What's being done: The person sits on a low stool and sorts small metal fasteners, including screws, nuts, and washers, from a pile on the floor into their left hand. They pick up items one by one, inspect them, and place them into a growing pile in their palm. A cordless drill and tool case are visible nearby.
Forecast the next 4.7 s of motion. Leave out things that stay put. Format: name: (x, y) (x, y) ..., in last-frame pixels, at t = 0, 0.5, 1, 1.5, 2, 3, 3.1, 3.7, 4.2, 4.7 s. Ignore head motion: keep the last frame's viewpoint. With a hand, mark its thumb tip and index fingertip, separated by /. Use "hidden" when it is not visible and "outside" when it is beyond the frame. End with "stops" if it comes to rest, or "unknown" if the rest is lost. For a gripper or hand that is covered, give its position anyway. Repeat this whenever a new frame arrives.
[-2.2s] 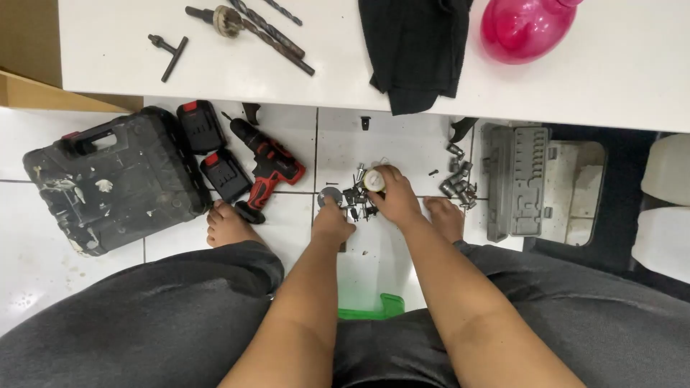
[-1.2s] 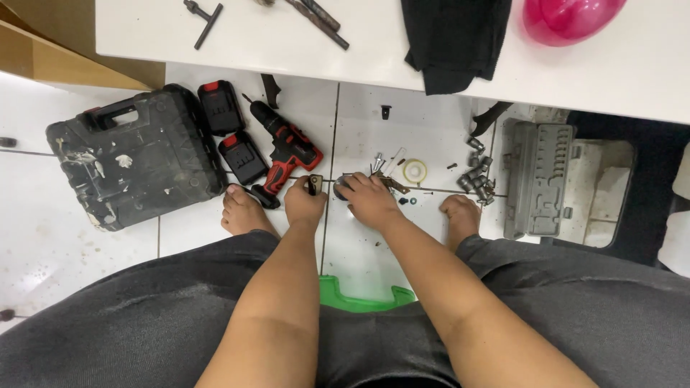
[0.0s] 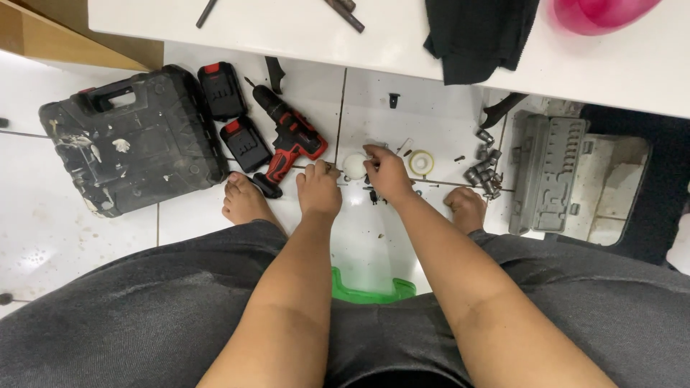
dark folding tool: (328, 169) hidden hidden hidden hidden hidden hidden (332, 186) stops
left hand: (335, 188)/(336, 177) (338, 190)/(337, 187) (341, 185)/(341, 180) (346, 184)/(351, 176) (342, 190)/(339, 186) (339, 168)/(339, 168) (348, 165)/(348, 163) (369, 167)/(363, 166) (358, 164)/(353, 163) (379, 198)/(367, 196)
right hand: (368, 160)/(368, 147) (373, 177)/(371, 166) (366, 184)/(355, 167) (370, 183)/(362, 164) (356, 185)/(351, 181) (349, 175)/(352, 174) (356, 170)/(358, 168) (447, 193)/(442, 192) (405, 172)/(403, 166) (387, 204)/(401, 190)

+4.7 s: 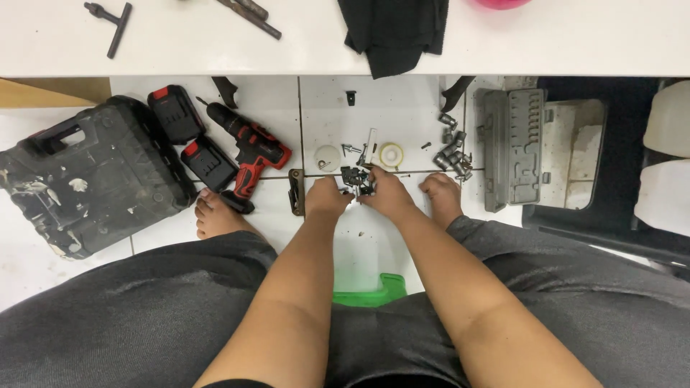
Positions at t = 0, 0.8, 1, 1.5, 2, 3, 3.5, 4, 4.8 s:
rusty flat blade: (368, 168) (372, 172) (380, 173) (383, 175) (381, 176) (375, 174) (356, 167) (321, 108) outside
left hand: (348, 195)/(337, 194) (334, 185)/(330, 180) (346, 189)/(347, 178) (352, 192)/(352, 187) (329, 183)/(324, 172) (332, 173)/(330, 165) (367, 174)/(358, 175) (335, 120)/(329, 128) (245, 18)/(251, 19)
right hand: (357, 199)/(371, 183) (368, 180)/(374, 168) (382, 179)/(385, 171) (389, 184)/(389, 175) (381, 181)/(384, 170) (379, 184)/(382, 179) (354, 186)/(359, 183) (317, 148)/(320, 138) (282, 14)/outside

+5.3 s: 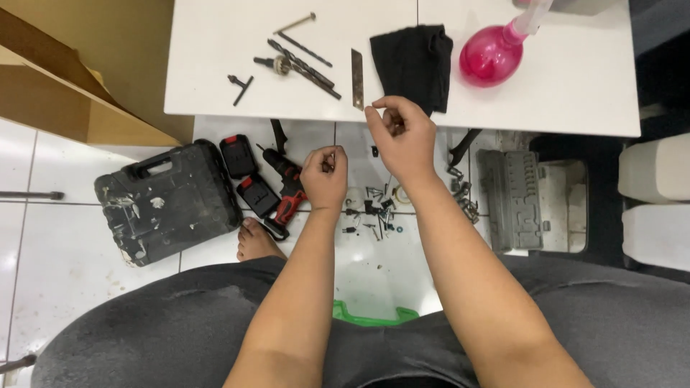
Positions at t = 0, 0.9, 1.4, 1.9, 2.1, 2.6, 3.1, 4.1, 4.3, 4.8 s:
dark angular metal plate: hidden (375, 211) (374, 215) (367, 212) (360, 211) (361, 213) (365, 211) (362, 209) (362, 203) (350, 146)
left hand: (336, 149)/(337, 151) (375, 221)/(379, 210) (375, 218)/(374, 213) (364, 218)/(363, 211) (360, 215)/(358, 210) (359, 217)/(360, 215) (370, 216)/(366, 207) (371, 217)/(365, 205) (371, 209)/(361, 198) (364, 155)/(349, 137)
right hand: (372, 108)/(375, 107) (388, 222)/(393, 213) (389, 225)/(393, 218) (405, 200)/(413, 193) (404, 203)/(409, 198) (367, 210)/(371, 201) (373, 204)/(373, 199) (366, 212)/(366, 204) (362, 199)/(361, 200) (350, 147)/(346, 141)

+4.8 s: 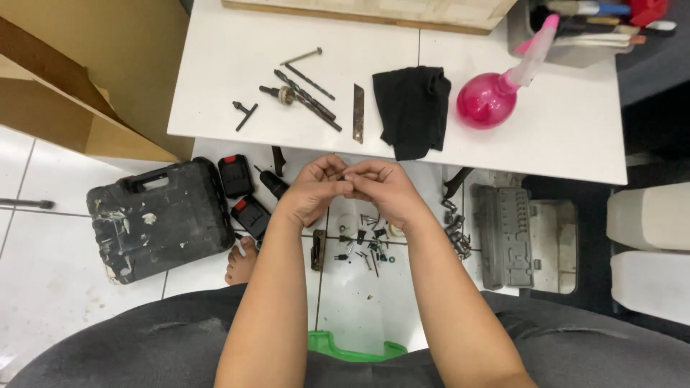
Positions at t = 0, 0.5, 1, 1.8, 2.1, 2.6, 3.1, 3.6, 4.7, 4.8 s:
dark angular metal plate: (347, 177) (362, 120) stops
left hand: (360, 187)/(347, 169) (351, 134)/(348, 123) (349, 143)/(352, 137) (347, 258)/(348, 238) (350, 263)/(353, 244) (349, 261)/(355, 246) (352, 252)/(353, 237) (351, 252)/(355, 248) (337, 217)/(361, 219) (335, 215)/(360, 213)
right hand: (348, 179)/(343, 172) (371, 111)/(370, 103) (364, 113)/(368, 108) (388, 238)/(394, 236) (377, 260)/(384, 243) (379, 256)/(381, 244) (394, 249)/(391, 244) (418, 254)/(418, 244) (363, 245)/(363, 242) (355, 243)/(354, 239)

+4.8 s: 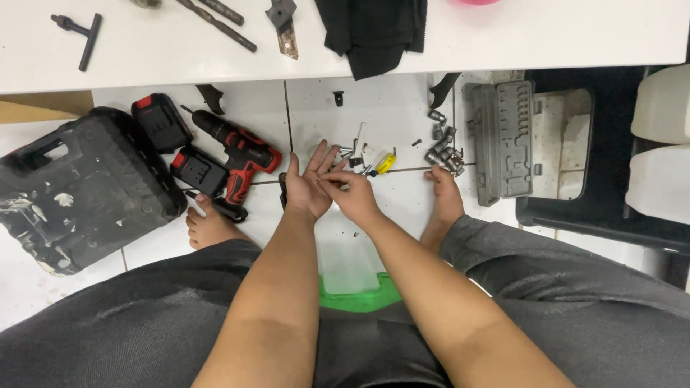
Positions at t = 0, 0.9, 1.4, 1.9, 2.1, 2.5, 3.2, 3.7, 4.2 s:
handful of screws: (318, 180) (294, 189) (297, 185) (292, 184) (294, 185) (297, 182) (289, 180) (288, 179) (282, 184)
left hand: (291, 153)/(324, 143) (264, 163)/(307, 154) (281, 157)/(319, 152) (268, 159)/(304, 151) (267, 160)/(305, 153) (279, 158)/(311, 150) (273, 158)/(300, 151) (276, 157)/(298, 148) (270, 160)/(287, 154)
right hand: (323, 182)/(322, 176) (409, 175)/(409, 180) (303, 187)/(299, 181) (358, 188)/(360, 180) (395, 176)/(397, 180) (305, 182)/(305, 175) (336, 196)/(331, 194) (297, 178)/(301, 170) (326, 191)/(323, 187)

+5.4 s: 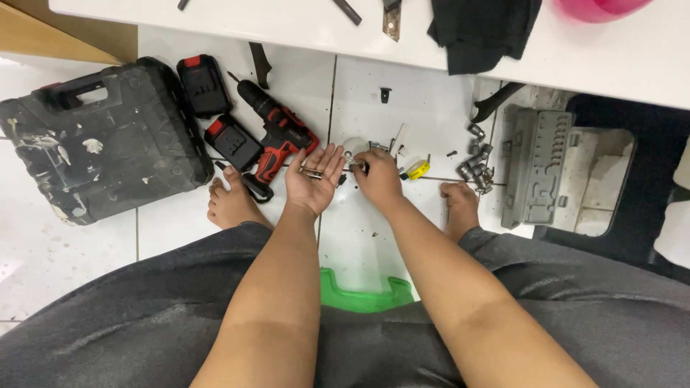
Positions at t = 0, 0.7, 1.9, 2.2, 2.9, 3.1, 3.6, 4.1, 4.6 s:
handful of screws: (312, 174) (308, 174) (328, 166) (323, 171) (331, 166) (340, 165) stops
left hand: (306, 149)/(321, 151) (298, 150)/(317, 150) (316, 138)/(336, 137) (311, 140)/(334, 142) (320, 140)/(345, 136) (333, 138)/(359, 136) (339, 136)/(362, 139) (330, 132)/(354, 135) (331, 132)/(355, 134)
right hand: (354, 166)/(355, 159) (351, 163)/(349, 161) (375, 161)/(377, 156) (370, 154)/(374, 150) (356, 156)/(352, 149) (356, 171)/(346, 171) (415, 140)/(413, 130) (393, 144)/(397, 138) (393, 139)/(395, 132)

